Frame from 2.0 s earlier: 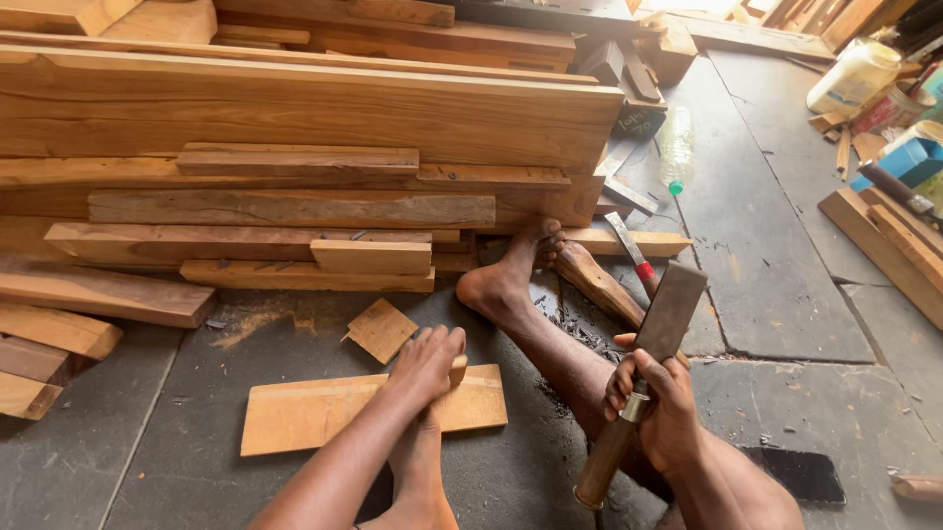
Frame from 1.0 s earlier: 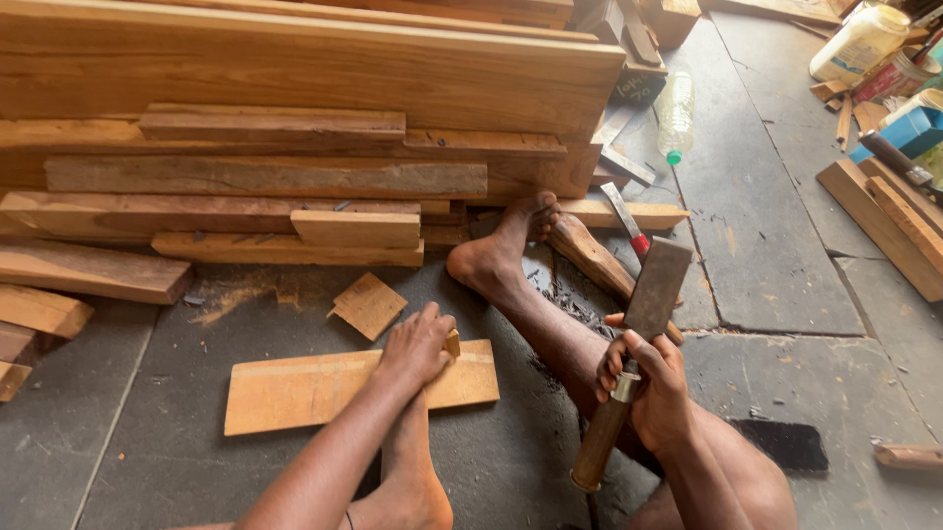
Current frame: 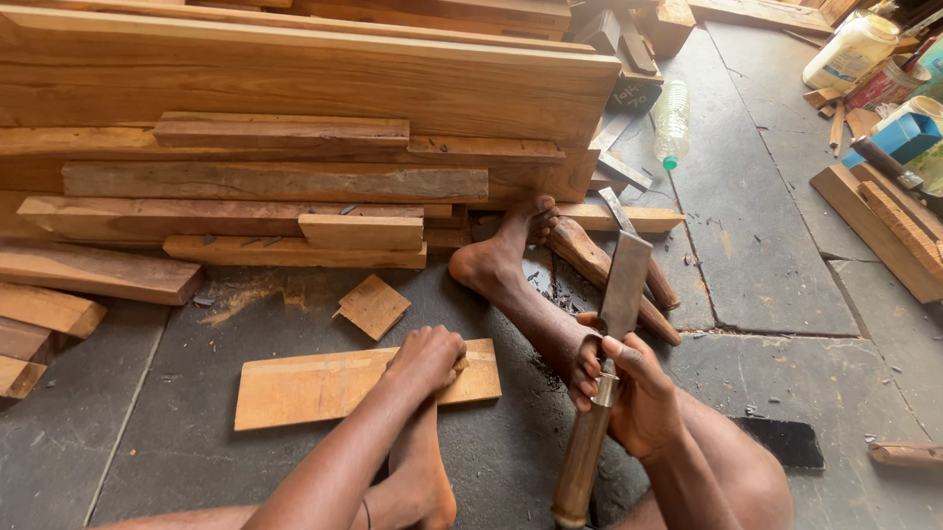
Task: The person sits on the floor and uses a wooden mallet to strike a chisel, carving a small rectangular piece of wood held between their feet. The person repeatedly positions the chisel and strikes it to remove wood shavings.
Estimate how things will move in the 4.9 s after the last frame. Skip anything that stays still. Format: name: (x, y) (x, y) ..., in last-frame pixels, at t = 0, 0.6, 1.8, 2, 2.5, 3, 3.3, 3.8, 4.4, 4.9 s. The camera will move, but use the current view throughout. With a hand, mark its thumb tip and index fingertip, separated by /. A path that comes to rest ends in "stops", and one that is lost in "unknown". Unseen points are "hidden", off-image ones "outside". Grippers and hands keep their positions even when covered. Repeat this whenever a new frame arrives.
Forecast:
large wooden-handled chisel: (607, 383) (620, 377) (501, 270) (506, 276) (535, 322) (642, 291) (624, 274) (626, 259) (624, 221) (671, 316)
small rectangular wood piece: (460, 362) hidden hidden hidden hidden hidden hidden hidden hidden (486, 360)
left hand: (454, 367)/(449, 365) (503, 388)/(573, 282) (552, 275)/(539, 285) (557, 278)/(537, 293) (603, 298)/(574, 296) (673, 339)/(672, 275) (662, 331)/(658, 253) (664, 308)/(659, 245) (712, 256)/(661, 226) (476, 385)/(497, 334)
right hand: (612, 343)/(580, 317) (635, 303)/(615, 318) (644, 311)/(655, 300) (629, 320)/(651, 302) (475, 361)/(475, 330) (475, 355)/(473, 333) (484, 360)/(479, 341) (482, 360)/(480, 345) (581, 357)/(570, 303) (619, 321)/(640, 304)

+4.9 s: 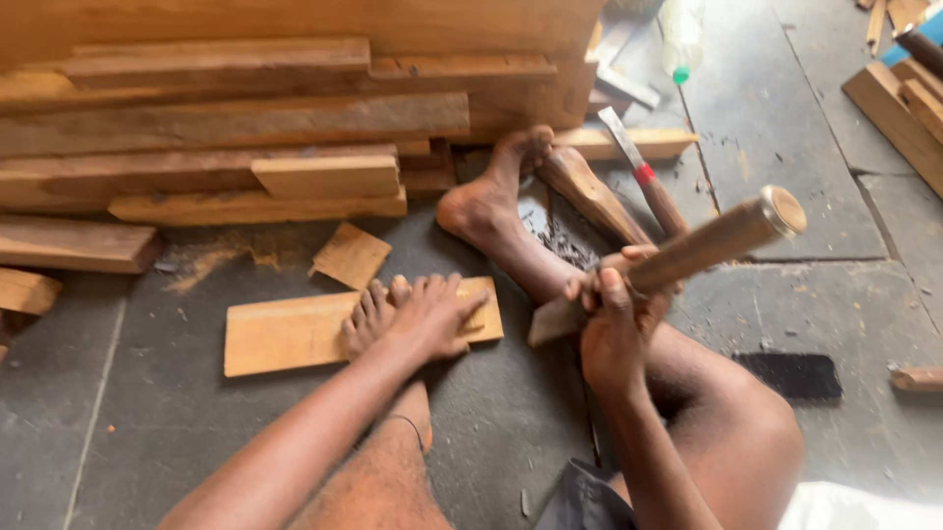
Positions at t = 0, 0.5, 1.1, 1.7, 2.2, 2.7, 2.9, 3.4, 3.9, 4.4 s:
large wooden-handled chisel: (666, 265) (600, 272) (569, 252) (550, 241) (514, 206) (542, 211) (526, 208) (531, 242) (534, 253) (554, 251)
small rectangular wood piece: (471, 321) (448, 322) (445, 324) (443, 319) (451, 316) stops
left hand: (462, 348)/(482, 293) (439, 337)/(439, 306) (439, 337)/(438, 321) (423, 329)/(431, 308) (439, 324)/(434, 315) (435, 331)/(443, 307) (440, 327)/(445, 303) (447, 309)/(415, 274) (447, 309)/(419, 262) (442, 325)/(450, 297)
right hand: (607, 274)/(631, 253) (529, 276)/(558, 255) (503, 259)/(516, 256) (475, 258)/(485, 264) (452, 231)/(464, 246) (473, 232)/(488, 245) (465, 232)/(475, 240) (469, 255)/(479, 257) (471, 263)/(476, 268) (479, 271)/(481, 282)

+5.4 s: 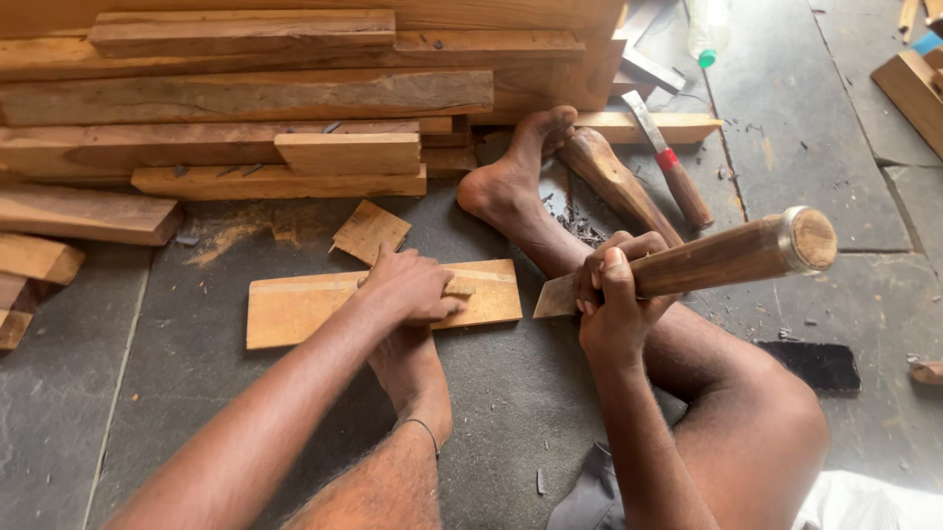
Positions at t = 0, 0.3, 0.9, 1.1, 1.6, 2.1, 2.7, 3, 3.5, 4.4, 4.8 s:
large wooden-handled chisel: (681, 268) (679, 268) (694, 269) (694, 274) (672, 260) (496, 133) (508, 164) (513, 157) (518, 205) (521, 182) (511, 194)
wooden club mallet: (616, 184) (616, 184) (616, 184) (616, 184) (616, 184) (616, 184) (616, 185) (618, 185) (726, 135) (621, 147) (547, 156)
left hand: (454, 308)/(431, 300) (443, 310)/(437, 290) (450, 273)/(452, 268) (450, 277)/(451, 264) (477, 297)/(488, 234) (559, 159)/(546, 147) (554, 177)/(533, 191) (559, 170)/(537, 186) (557, 215)/(551, 210) (555, 202)/(536, 197) (549, 208)/(534, 204)
right hand: (607, 255)/(617, 270) (604, 250)/(613, 268) (617, 255)/(625, 270) (609, 260)/(620, 273) (581, 256)/(590, 263) (586, 235)/(612, 172) (640, 257)/(661, 240) (641, 255)/(665, 240) (696, 228)/(726, 209) (679, 271)/(712, 201) (657, 320)/(685, 240)

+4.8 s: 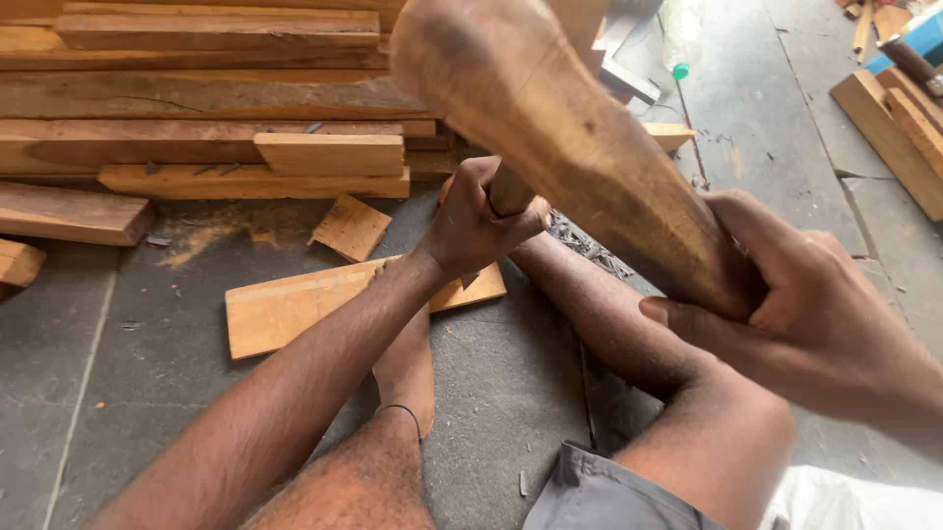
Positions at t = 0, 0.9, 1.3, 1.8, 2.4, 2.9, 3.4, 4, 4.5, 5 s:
large wooden-handled chisel: (510, 193) (496, 165) (502, 181) (486, 152) (503, 163) (512, 175) (484, 208) outside (500, 97) (448, 130)
wooden club mallet: (575, 155) (823, 142) (909, 251) (899, 327) (904, 306) (737, 133) (560, 191) (514, 233) (454, 287) (454, 287)
left hand: (547, 208)/(531, 203) (536, 179)/(533, 178) (539, 198)/(538, 184) (526, 164)/(517, 173) (538, 181)/(527, 181) (543, 198)/(536, 182) (516, 229)/(503, 225) (559, 22)/(519, 83) (594, 126)/(564, 170) (537, 166)/(507, 188)
right hand: (652, 319)/(678, 243) (757, 237)/(772, 268) (884, 203)/(858, 244) outside/(888, 266) (785, 265)/(797, 224) (667, 307)/(710, 212) (629, 344)/(645, 263) (519, 320)/(546, 262) (540, 287)/(540, 264) (517, 290)/(517, 272)

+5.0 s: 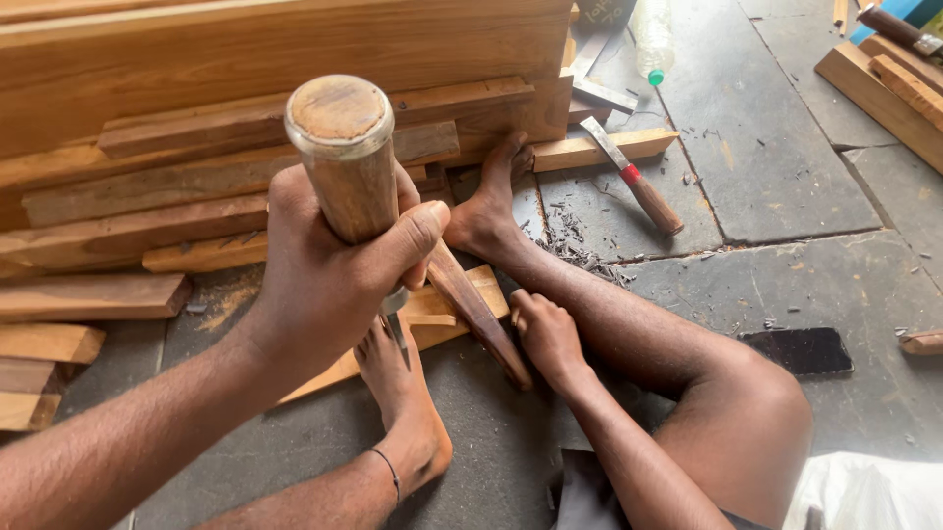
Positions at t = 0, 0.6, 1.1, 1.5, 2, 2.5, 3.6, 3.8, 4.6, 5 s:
large wooden-handled chisel: (358, 199) (342, 195) (349, 198) (363, 187) (257, 190) (203, 222) (438, 255) (493, 237) (442, 265) (658, 213)
small rectangular wood piece: (430, 321) (430, 321) (430, 321) (413, 324) (445, 364) (709, 288) (770, 290) stops
pencil-marked wood piece: hidden hidden hidden hidden hidden hidden (491, 256) (524, 260) (404, 45) (394, 214)
thin wood offcut: hidden (531, 298) (532, 296) (569, 291) (616, 284) (664, 278) (692, 263) stops
thin wood offcut: hidden (520, 305) (529, 311) (573, 307) (630, 302) (692, 296) (735, 288) stops
left hand: (438, 212)/(418, 235) (399, 210)/(383, 240) (406, 216)/(387, 245) (404, 211)/(392, 232) (315, 204)/(301, 238) (256, 228)/(250, 259) (484, 305)/(464, 201) (527, 287)/(509, 180) (449, 24)/(415, 20) (400, 191)/(388, 157)
right hand: (516, 315)/(512, 298) (565, 303)/(529, 279) (544, 301)/(527, 283) (438, 362)/(432, 319) (448, 191)/(511, 139) (452, 190)/(502, 137) (516, 252)/(471, 217) (558, 256)/(517, 189) (457, 391)/(451, 389) (551, 321)/(529, 308)

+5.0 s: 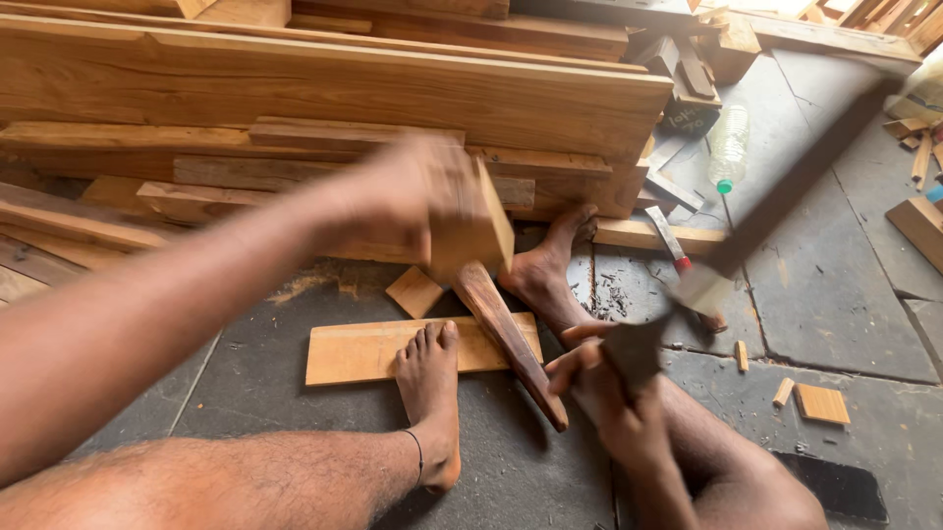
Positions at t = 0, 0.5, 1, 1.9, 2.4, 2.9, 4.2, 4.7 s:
large wooden-handled chisel: (715, 272) (731, 298) (598, 281) (619, 295) (743, 279) (784, 301) (532, 225) (521, 215)
wooden club mallet: (504, 333) (504, 333) (513, 311) (510, 313) (583, 265) (651, 293) (634, 288) (634, 288)
pencil-marked wood piece: (471, 221) (459, 310) (474, 318) (466, 339) (466, 343) (457, 336) (483, 322) (485, 322)
left hand: (483, 202)/(478, 172) (494, 283)/(503, 257) (486, 302)/(480, 261) (455, 377)/(470, 295) (434, 356)/(459, 313) (438, 354)/(438, 327) (477, 324)/(481, 321) (474, 322)/(484, 318)
right hand: (591, 350)/(572, 333) (583, 328)/(581, 306) (518, 341)/(528, 334) (543, 363)/(555, 351) (636, 331)/(652, 319) (671, 325)/(682, 321) (501, 236)/(504, 237) (497, 220)/(506, 221)

